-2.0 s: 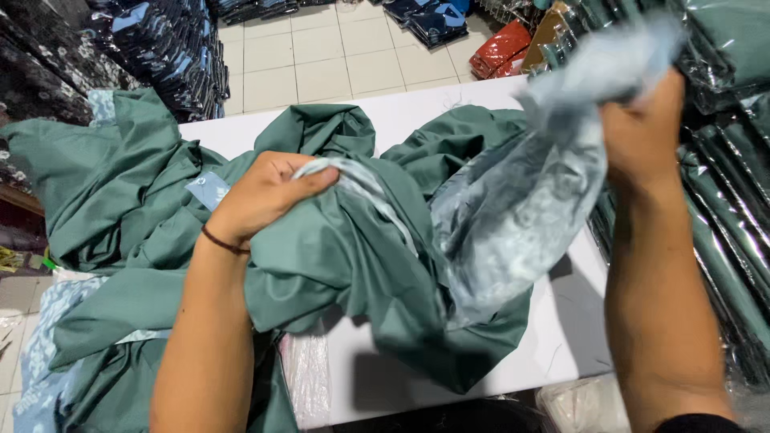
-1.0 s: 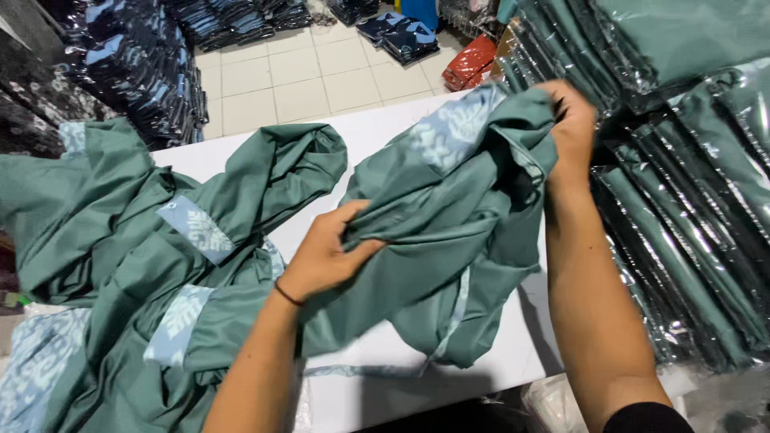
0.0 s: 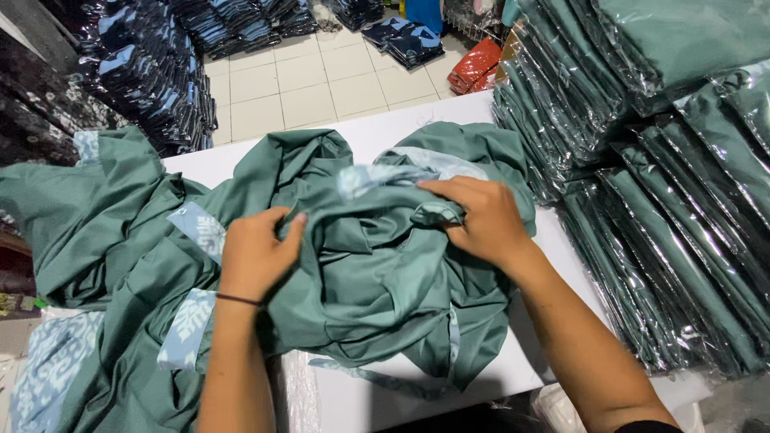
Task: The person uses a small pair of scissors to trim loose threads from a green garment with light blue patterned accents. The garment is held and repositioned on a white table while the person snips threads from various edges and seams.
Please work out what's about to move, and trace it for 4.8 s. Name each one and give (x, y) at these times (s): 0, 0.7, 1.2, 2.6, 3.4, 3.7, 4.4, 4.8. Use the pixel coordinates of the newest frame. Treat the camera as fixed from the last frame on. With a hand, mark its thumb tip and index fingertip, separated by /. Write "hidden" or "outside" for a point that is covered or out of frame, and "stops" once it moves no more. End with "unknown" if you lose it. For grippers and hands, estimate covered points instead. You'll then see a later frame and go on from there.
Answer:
green garment with light blue patterned accents: (397, 259) (382, 200) (395, 244) (383, 249) (376, 241) (375, 235) (385, 257) (400, 245)
left hand: (301, 216)/(297, 225) (319, 70)/(314, 59) (321, 164)/(326, 168) (390, 215)/(401, 197) (292, 230)/(270, 192) (357, 193)/(357, 209) (344, 211)/(328, 169) (347, 208)/(356, 211)
right hand: (437, 205)/(419, 183) (408, 44)/(393, 28) (393, 174)/(392, 155) (379, 193)/(377, 209) (353, 217)/(356, 233) (386, 180)/(382, 193) (404, 240)/(380, 242) (409, 238)/(406, 221)

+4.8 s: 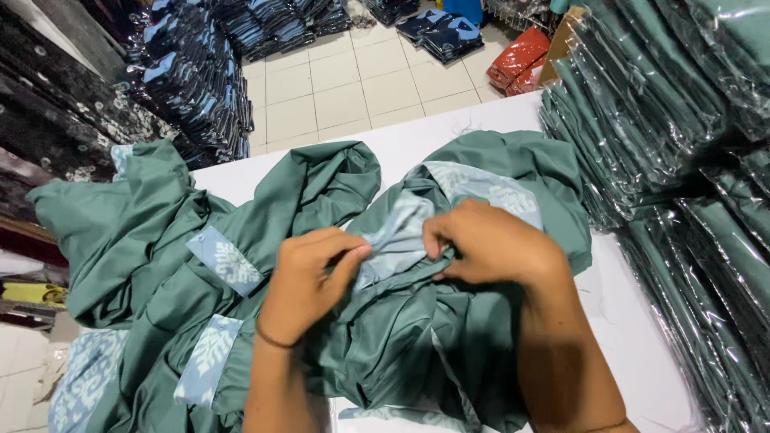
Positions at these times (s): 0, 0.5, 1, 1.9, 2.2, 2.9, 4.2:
green garment with light blue patterned accents: (427, 289) (423, 290) (425, 279) (445, 277) (444, 273) (443, 276) (433, 279)
left hand: (367, 248)/(377, 250) (363, 222)/(366, 219) outside/(362, 12) (425, 295)/(431, 284) (399, 313)/(405, 316) (390, 291)/(360, 301) (383, 225)/(391, 232)
right hand: (438, 277)/(436, 257) (429, 281)/(409, 226) (434, 286)/(451, 243) (431, 198)/(455, 204) (428, 194)/(468, 208) (426, 185)/(453, 184) (431, 193)/(462, 136)

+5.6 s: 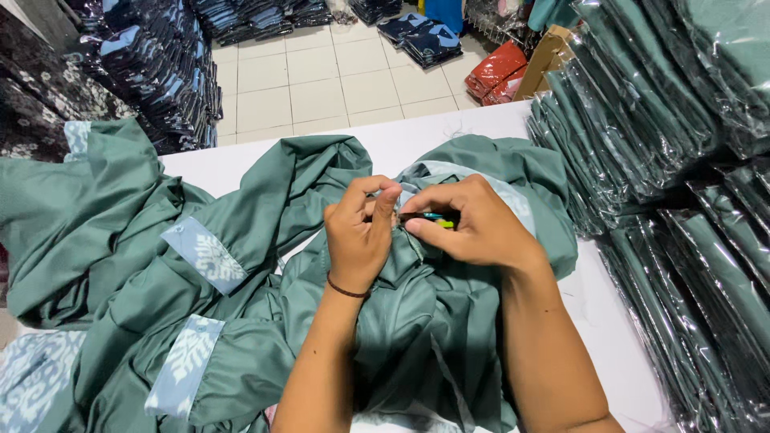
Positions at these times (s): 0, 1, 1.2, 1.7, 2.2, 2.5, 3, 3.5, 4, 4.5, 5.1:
green garment with light blue patterned accents: (427, 283) (428, 281) (429, 281) (424, 269) (428, 271) (432, 273) (439, 270) (448, 275) stops
small yellow-green scissors: (433, 220) (439, 224) (451, 216) (444, 210) (452, 209) (457, 209) (461, 209) (463, 203) (483, 190) (474, 215) (471, 218)
left hand: (393, 188)/(397, 191) (398, 191)/(402, 192) (394, 187)/(398, 191) (348, 94)/(357, 126) (366, 215)/(384, 183) (371, 187)/(380, 181) (391, 151)/(392, 134) (433, 231)/(430, 221) (420, 209)/(426, 210) (424, 204)/(428, 208) (415, 211)/(426, 218)
right hand: (409, 224)/(403, 217) (414, 227)/(415, 229) (420, 211)/(417, 213) (417, 255)/(416, 205) (426, 246)/(428, 201) (430, 247)/(431, 204) (436, 224)/(435, 212) (439, 211)/(434, 212) (446, 206)/(445, 183) (442, 219)/(439, 219) (443, 222)/(442, 225)

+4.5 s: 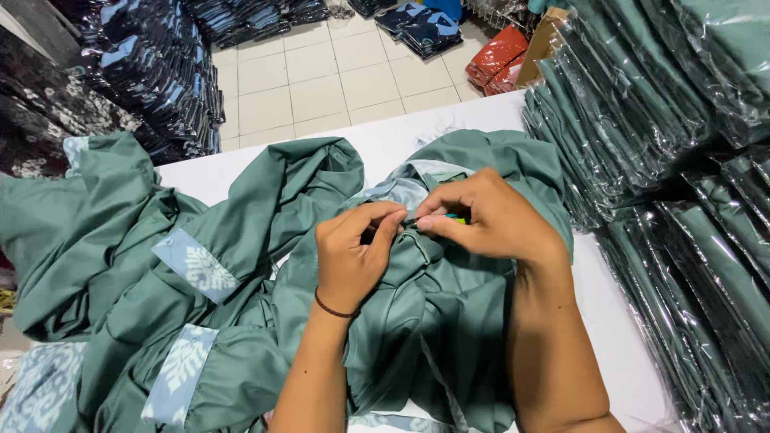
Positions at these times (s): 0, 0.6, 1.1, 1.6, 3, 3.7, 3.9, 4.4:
green garment with light blue patterned accents: (427, 283) (423, 279) (422, 278) (411, 288) (431, 297) (384, 307) (390, 298) (402, 297)
small yellow-green scissors: (452, 218) (450, 221) (446, 221) (445, 228) (460, 219) (412, 249) (419, 240) (427, 232)
left hand: (400, 209)/(405, 213) (390, 218)/(402, 224) (393, 225)/(397, 231) (396, 223)/(399, 229) (384, 230)/(383, 255) (333, 258)/(340, 267) (362, 269)/(341, 243) (369, 257)/(357, 239)
right hand: (421, 224)/(418, 223) (422, 227)/(421, 229) (417, 230)/(415, 229) (414, 233)/(417, 236) (411, 227)/(413, 219) (368, 252)/(368, 247) (375, 243)/(381, 249) (386, 239)/(393, 245)

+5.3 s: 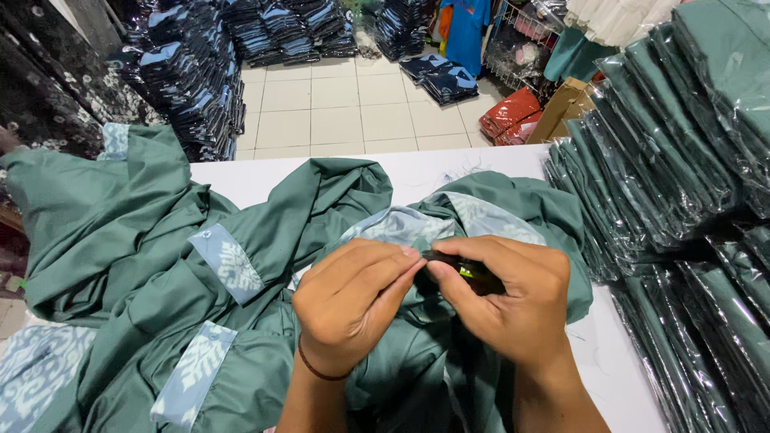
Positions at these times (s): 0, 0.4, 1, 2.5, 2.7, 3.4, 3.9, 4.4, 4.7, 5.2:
green garment with light blue patterned accents: (427, 319) (438, 315) (440, 318) (425, 309) (427, 309) (431, 307) (428, 308) (436, 301) (433, 305) (416, 340)
small yellow-green scissors: (460, 269) (488, 255) (497, 276) (574, 216) (559, 216) (540, 240) (543, 232) (530, 245) (519, 233) (521, 245)
left hand: (419, 263)/(416, 260) (424, 259)/(426, 260) (417, 270)/(419, 275) (320, 254)/(322, 279) (330, 251)/(335, 271) (344, 288)/(342, 273) (338, 245)/(346, 257) (328, 240)/(347, 255) (349, 239)/(351, 250) (309, 237)/(309, 241)
right hand: (434, 259)/(438, 251) (446, 263)/(459, 213) (442, 289)/(457, 259) (547, 187)/(546, 191) (533, 189)/(540, 174) (494, 203)/(499, 216) (493, 203)/(499, 207) (484, 229)/(486, 243) (480, 214)/(481, 216) (365, 311)/(361, 287)

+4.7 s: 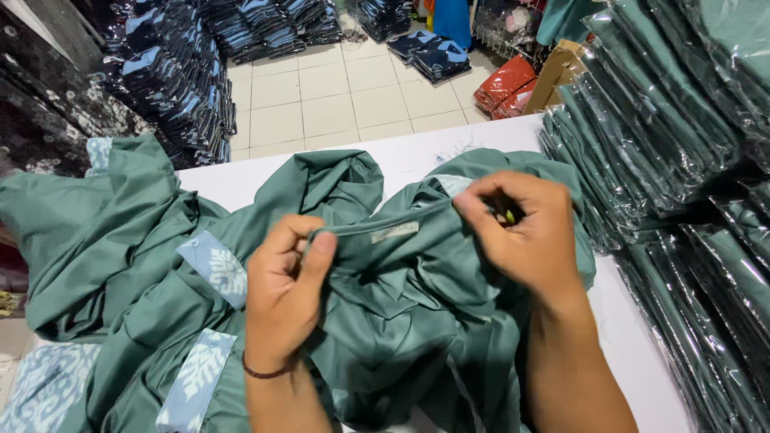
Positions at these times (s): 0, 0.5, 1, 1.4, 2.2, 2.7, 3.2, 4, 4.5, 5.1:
green garment with light blue patterned accents: (421, 295) (408, 332) (407, 291) (438, 288) (425, 287) (436, 250) (438, 288) (434, 283) (445, 290) (436, 297)
small yellow-green scissors: (505, 213) (507, 225) (509, 239) (511, 252) (557, 206) (507, 221) (477, 234) (475, 204) (475, 215) hidden
left hand: (328, 237)/(332, 247) (286, 238)/(289, 241) (251, 212)/(238, 219) (381, 312)/(407, 297) outside (479, 297)/(448, 283) (387, 220)/(387, 208) (364, 206)/(383, 219) (433, 247)/(406, 227) (388, 218)/(390, 228)
right hand: (463, 197)/(465, 199) (355, 306)/(348, 282) (450, 263)/(426, 266) (445, 285)/(435, 229) (511, 163)/(513, 178) (457, 189)/(464, 198) (432, 260)/(437, 230) (449, 204)/(442, 213) (440, 221)/(433, 223) (403, 250)/(415, 231)

